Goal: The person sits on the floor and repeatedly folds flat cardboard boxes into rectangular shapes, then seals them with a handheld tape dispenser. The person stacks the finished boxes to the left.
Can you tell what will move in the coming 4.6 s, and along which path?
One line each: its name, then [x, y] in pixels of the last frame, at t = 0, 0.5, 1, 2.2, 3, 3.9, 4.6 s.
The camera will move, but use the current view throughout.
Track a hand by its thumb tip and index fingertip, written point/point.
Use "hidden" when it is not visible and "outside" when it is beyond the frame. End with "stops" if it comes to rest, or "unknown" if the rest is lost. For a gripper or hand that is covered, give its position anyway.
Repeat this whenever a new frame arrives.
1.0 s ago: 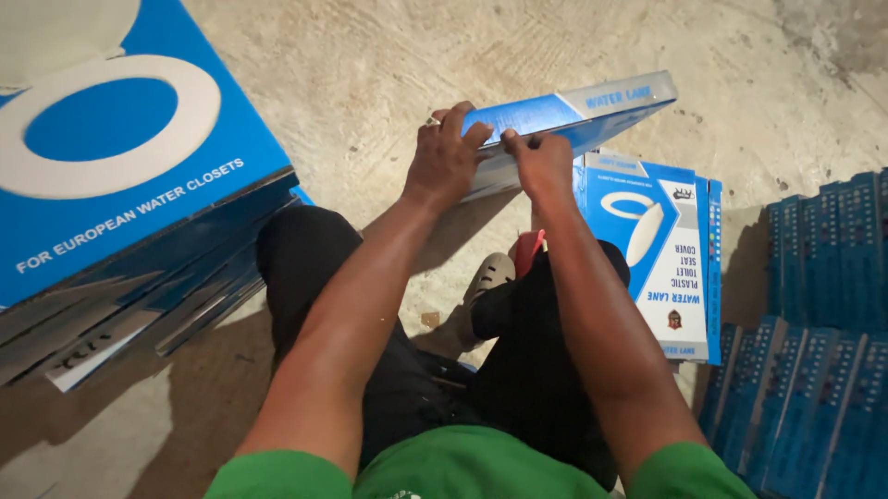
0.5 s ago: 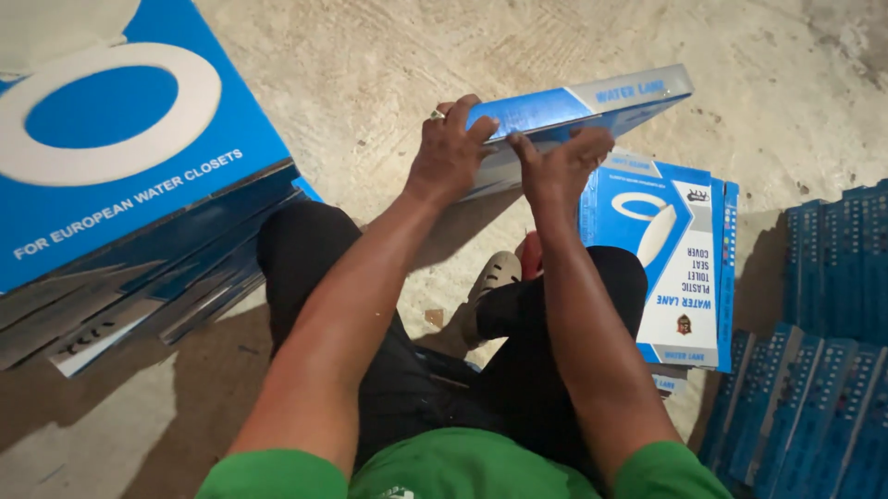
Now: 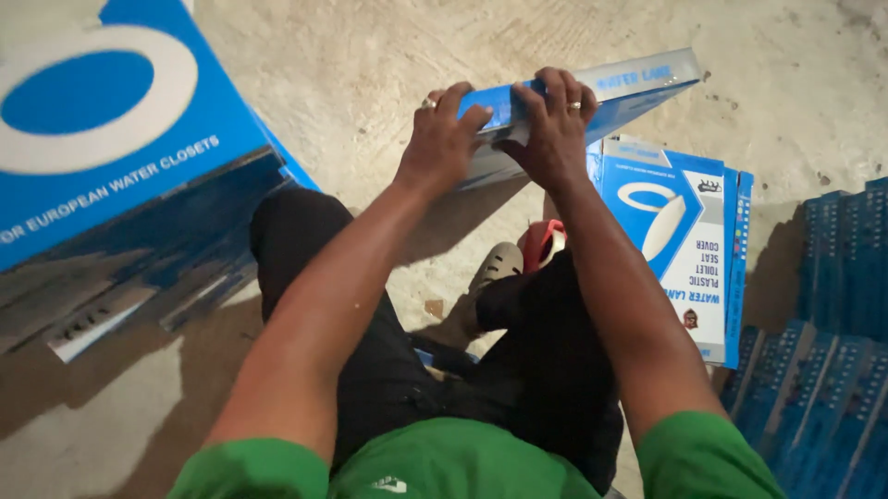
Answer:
blue and white toilet seat cover box: [572, 116] [558, 125] [556, 140] [544, 142] outside [15, 22] [165, 42]
left hand: [482, 144]/[490, 112] [482, 154]/[488, 126] [482, 161]/[480, 130] [508, 140]/[511, 123] outside [155, 141]/[143, 162] [276, 150]/[290, 157]
right hand: [501, 147]/[518, 90] [518, 97]/[541, 88] [541, 108]/[549, 85] [607, 119]/[614, 104] [718, 173]/[715, 168] [638, 143]/[636, 140] [673, 176]/[675, 173]

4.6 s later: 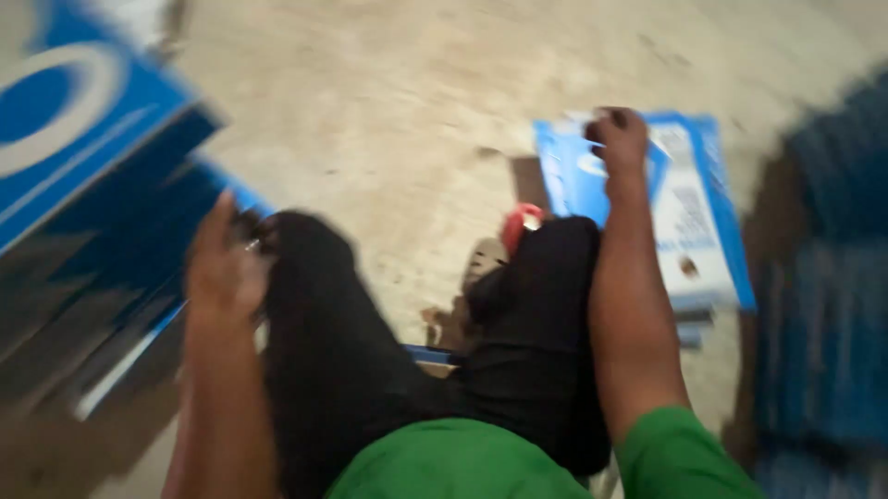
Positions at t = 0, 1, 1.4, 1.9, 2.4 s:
blue and white toilet seat cover box: [655, 208] [654, 169] [778, 29] [504, 46] [472, 137]
left hand: [222, 195]/[238, 199] [296, 194]/[278, 203] [390, 182]/[372, 172] [372, 76]/[323, 60] [332, 120]/[329, 113]
right hand: [599, 123]/[602, 120] [606, 270]/[623, 252] [852, 216]/[850, 201] [673, 151]/[676, 138] [595, 126]/[614, 89]

